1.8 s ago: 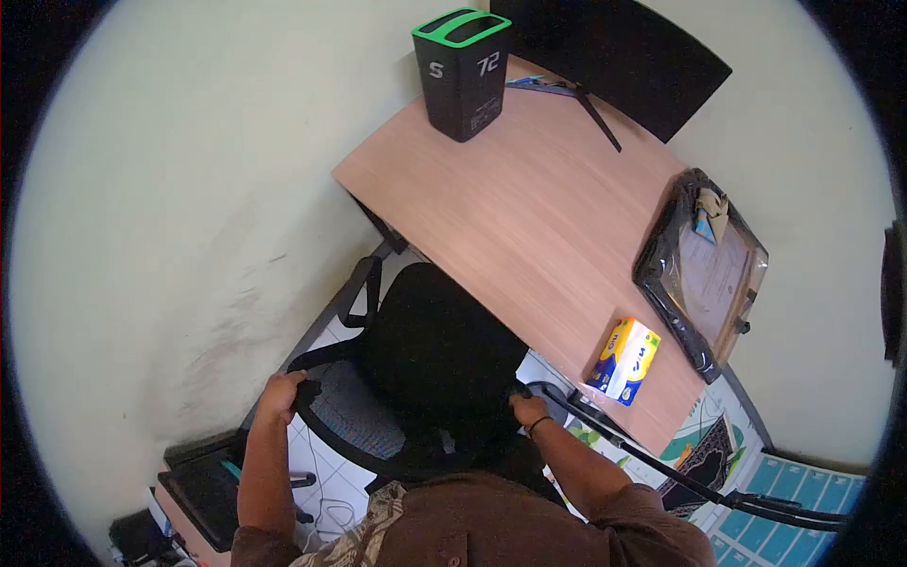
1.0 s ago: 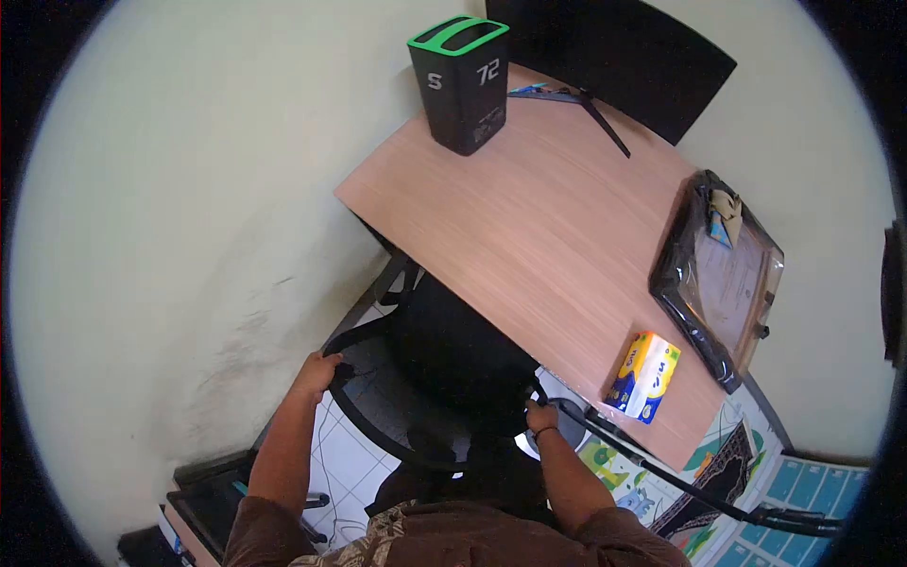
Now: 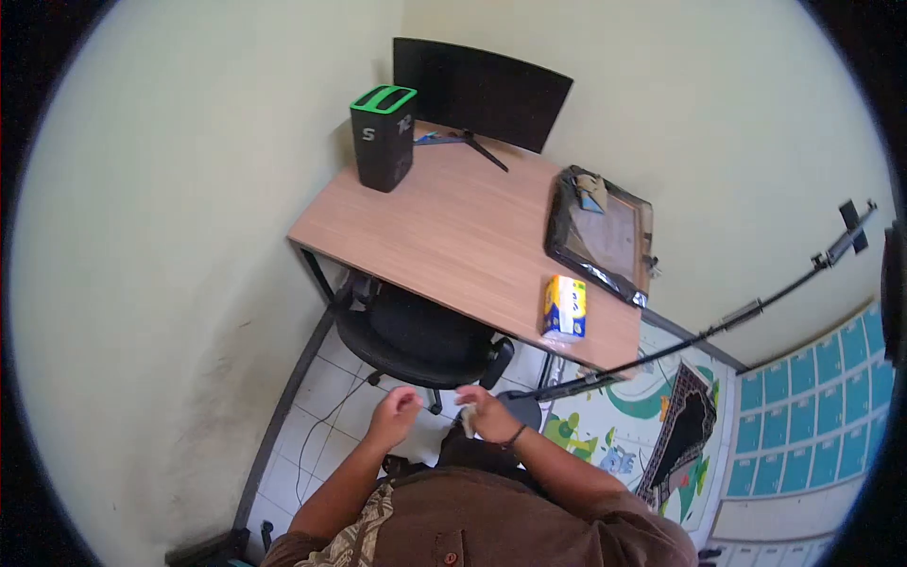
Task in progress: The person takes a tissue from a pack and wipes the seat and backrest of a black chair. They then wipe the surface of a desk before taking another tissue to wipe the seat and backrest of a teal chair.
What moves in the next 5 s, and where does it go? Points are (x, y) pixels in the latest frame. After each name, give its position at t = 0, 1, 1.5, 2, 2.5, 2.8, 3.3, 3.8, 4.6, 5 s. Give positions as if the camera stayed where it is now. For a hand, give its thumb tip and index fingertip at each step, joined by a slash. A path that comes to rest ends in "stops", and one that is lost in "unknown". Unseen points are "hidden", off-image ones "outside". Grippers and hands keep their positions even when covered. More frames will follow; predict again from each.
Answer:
yellow and blue tissue pack: (564, 308) (519, 275) (430, 335) outside outside outside outside outside stops
white tissue: hidden hidden hidden hidden (273, 522) (250, 533) outside outside outside outside
left hand: (413, 398)/(396, 376) (397, 479)/(390, 473) (416, 522)/(419, 523) outside/(359, 563) outside outside outside outside outside outside
right hand: (468, 412)/(460, 388) (526, 278)/(530, 291) (460, 334)/(465, 331) (363, 566)/(353, 552) (241, 488)/(242, 489) (228, 531)/(234, 531) outside outside outside outside

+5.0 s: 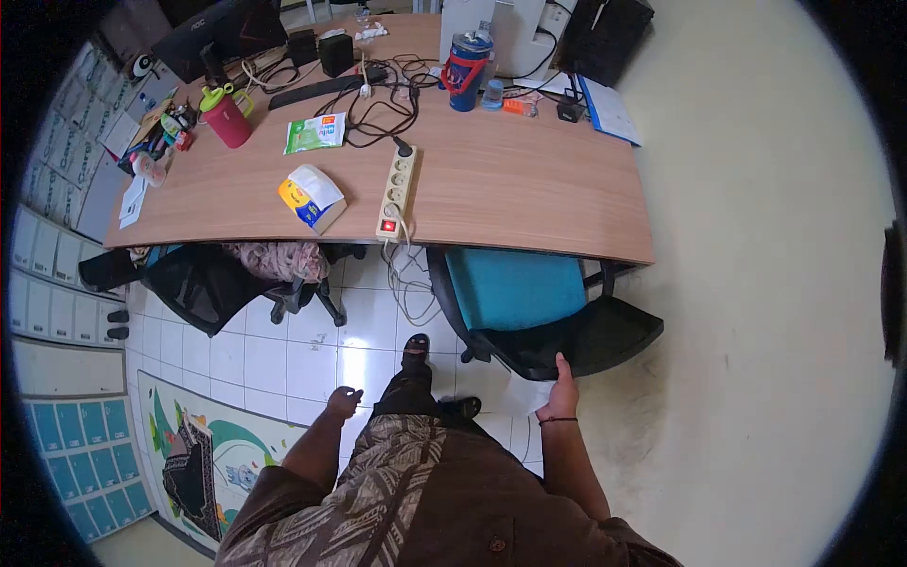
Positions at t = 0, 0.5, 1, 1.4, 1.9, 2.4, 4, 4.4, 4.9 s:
white tissue: (540, 398) (524, 419) (528, 436) (555, 475) (577, 505) (609, 502) hidden (516, 419) (500, 378)
teal office chair with mesh back: (536, 309) (532, 320) (531, 332) (538, 351) (538, 378) (540, 388) (545, 381) stops
left hand: (363, 387)/(357, 389) (428, 302)/(419, 316) (449, 287)/(438, 299) (460, 348)/(446, 353) (463, 405)/(454, 408) (452, 439)/(441, 445) unknown
right hand: (561, 351)/(550, 349) (559, 377)/(553, 380) (569, 404)/(564, 405) (604, 445)/(593, 448) (611, 468)/(609, 472) (631, 465)/(639, 464) unknown

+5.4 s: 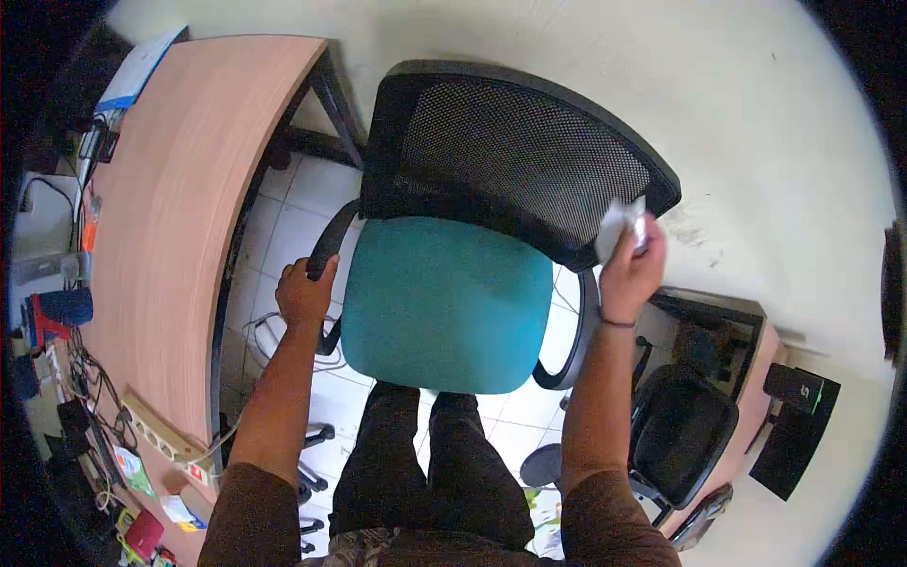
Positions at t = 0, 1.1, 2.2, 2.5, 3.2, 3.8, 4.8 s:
white tissue: (621, 230) (394, 222) (551, 274) (436, 228) (541, 254) (362, 324) (459, 250)
left hand: (335, 259)/(309, 259) (318, 254)/(308, 259) (314, 258)/(304, 260) (314, 255)/(307, 258) (316, 251)/(308, 254) (317, 249)/(308, 252) (317, 243)/(309, 245)
right hand: (627, 225)/(636, 216) (408, 196)/(415, 189) (550, 274)/(548, 267) (448, 213)/(445, 212) (516, 251)/(525, 253) (376, 279)/(374, 272) (450, 265)/(454, 257)

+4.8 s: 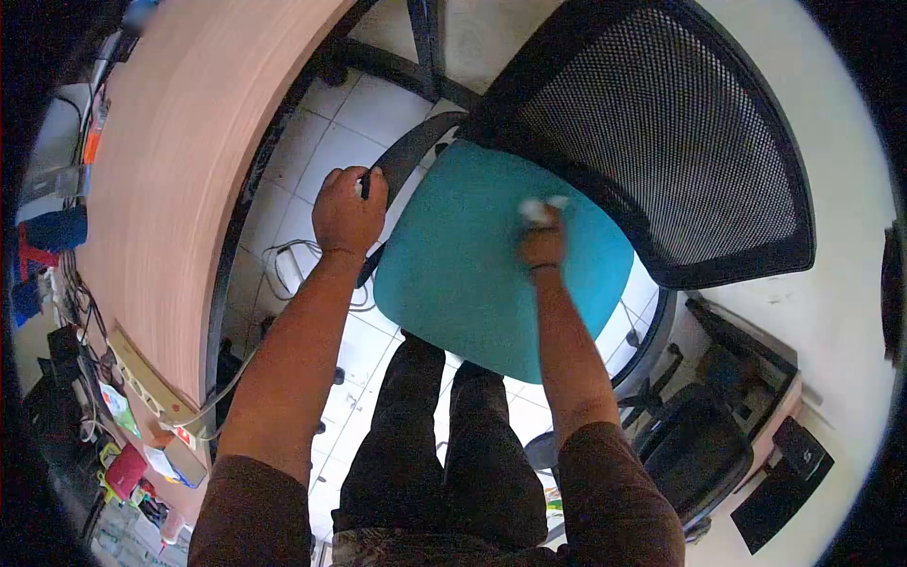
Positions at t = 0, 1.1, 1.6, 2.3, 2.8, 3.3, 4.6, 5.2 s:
white tissue: (539, 211) (548, 224) (466, 317) (565, 296) (509, 345) (487, 383) (606, 393) (578, 410)
left hand: (377, 168)/(364, 169) (375, 165)/(362, 167) (375, 162)/(361, 167) (373, 157)/(352, 159) (371, 150)/(350, 158) (365, 149)/(340, 141) (484, 331)/(456, 298) (493, 333)/(466, 303)
right hand: (525, 226)/(529, 218) (516, 233)/(517, 223) (483, 325)/(480, 312) (557, 310)/(561, 296) (520, 348)/(517, 337) (496, 371)/(500, 366) (610, 391)/(611, 386) (574, 412)/(577, 407)

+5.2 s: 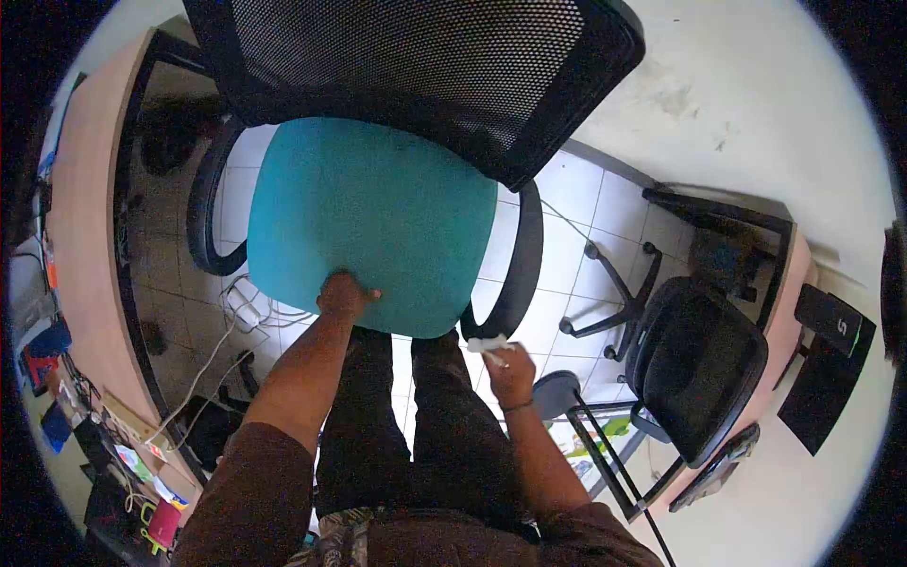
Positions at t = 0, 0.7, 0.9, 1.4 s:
white tissue: (488, 346) (460, 342) (474, 320) (487, 311)
right hand: (483, 349)/(485, 343) (470, 342)/(463, 334) (457, 344)/(475, 320) (479, 323)/(489, 304)

